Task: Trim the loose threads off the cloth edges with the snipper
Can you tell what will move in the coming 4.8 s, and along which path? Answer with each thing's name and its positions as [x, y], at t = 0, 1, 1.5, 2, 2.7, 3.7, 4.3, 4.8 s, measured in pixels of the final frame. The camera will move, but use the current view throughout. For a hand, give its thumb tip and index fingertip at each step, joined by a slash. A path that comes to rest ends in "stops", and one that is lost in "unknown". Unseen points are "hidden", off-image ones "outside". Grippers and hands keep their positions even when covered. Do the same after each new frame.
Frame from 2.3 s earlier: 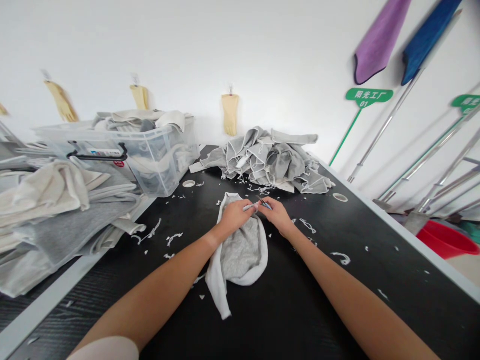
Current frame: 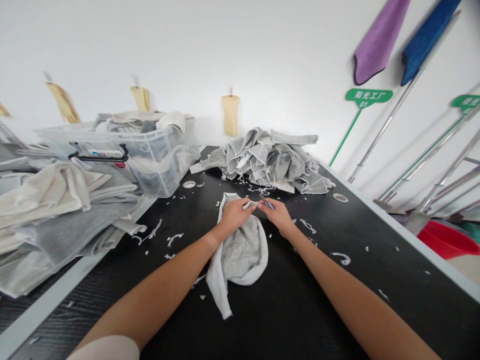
blue thread snipper: [267, 204] hidden hidden [256, 202] stops

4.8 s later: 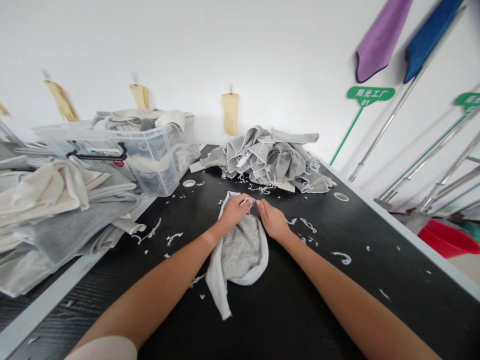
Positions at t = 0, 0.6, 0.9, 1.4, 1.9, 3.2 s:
light grey cloth: [239, 251] [239, 251] [239, 252] [239, 251] [239, 251] [248, 220]
left hand: [252, 200]/[253, 206] [253, 201]/[253, 207] [253, 200]/[253, 206] [253, 200]/[253, 206] [254, 203]/[255, 206] [225, 184]/[228, 185]

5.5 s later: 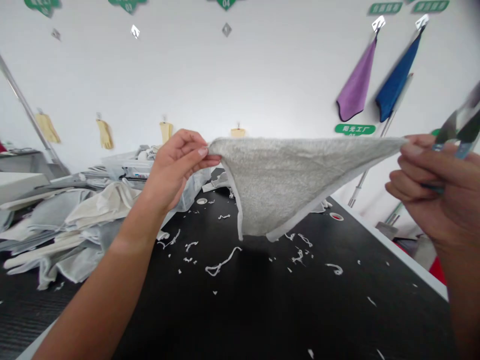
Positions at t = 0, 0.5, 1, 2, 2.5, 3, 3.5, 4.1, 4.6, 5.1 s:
light grey cloth: [281, 180] [262, 300] [259, 291] [260, 279] [264, 259] [263, 259] [267, 254] [267, 261] stops
blue thread snipper: [457, 138] [322, 284] [276, 227] [285, 224] [296, 232] [291, 234] [281, 214] [269, 216] [274, 206] [272, 208]
left hand: [208, 152]/[203, 147] [220, 285]/[224, 287] [247, 228]/[244, 224] unknown
right hand: [403, 150]/[413, 152] [321, 302]/[321, 310] [271, 231]/[278, 235] [275, 213]/[279, 218] [283, 205]/[284, 210] [278, 209]/[275, 212] [277, 210]/[273, 210] [268, 217]/[263, 215] [280, 217]/[274, 205] [279, 214]/[272, 204]

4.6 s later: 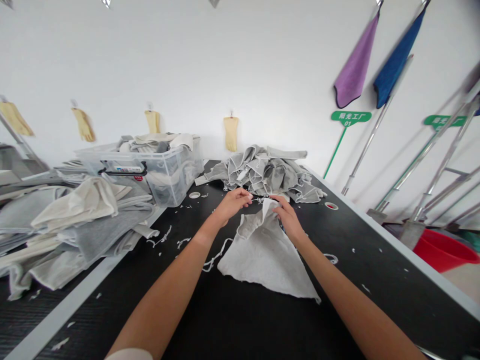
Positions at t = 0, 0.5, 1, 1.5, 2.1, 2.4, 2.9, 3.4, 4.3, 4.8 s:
blue thread snipper: [270, 198] [268, 200] [268, 201] [267, 214] [284, 232] [281, 233] [293, 233] [268, 208] [258, 205] [257, 206]
left hand: [252, 197]/[251, 199] [266, 205]/[264, 213] [257, 202]/[256, 204] [248, 211]/[249, 209] [245, 211]/[249, 210] [245, 208]/[247, 210] [244, 211]/[248, 205] [246, 209]/[251, 208] [249, 210]/[250, 211] [252, 210]/[253, 213]
right hand: [276, 209]/[269, 197] [275, 206]/[268, 196] [272, 209]/[266, 196] [271, 215]/[268, 203] [289, 229]/[288, 227] [285, 239]/[286, 234] [297, 238]/[295, 233] [272, 211]/[268, 209] [255, 210]/[257, 213] [255, 212]/[257, 214]

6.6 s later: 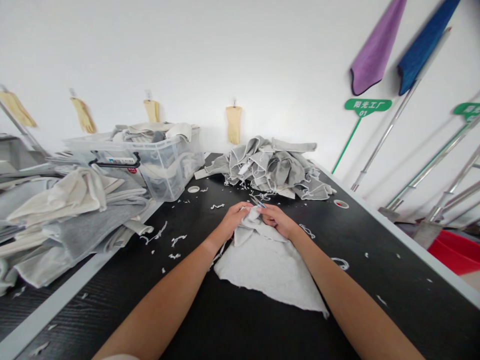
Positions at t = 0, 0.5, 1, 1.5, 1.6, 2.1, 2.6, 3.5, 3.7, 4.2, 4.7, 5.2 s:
left hand: [252, 209]/[253, 208] [247, 207]/[249, 206] [250, 206]/[250, 209] [244, 208]/[248, 207] [246, 209]/[251, 208] [248, 213]/[249, 217] [254, 210]/[250, 217] [250, 209]/[252, 211] stops
right hand: [259, 210]/[261, 213] [261, 208]/[269, 213] [260, 206]/[269, 211] [257, 208]/[257, 209] [257, 209]/[256, 210] [258, 214]/[254, 211] [258, 210]/[262, 213] [257, 213]/[254, 211] [258, 208]/[262, 214] [253, 214]/[255, 215] [255, 212]/[252, 208] [254, 210]/[256, 212]

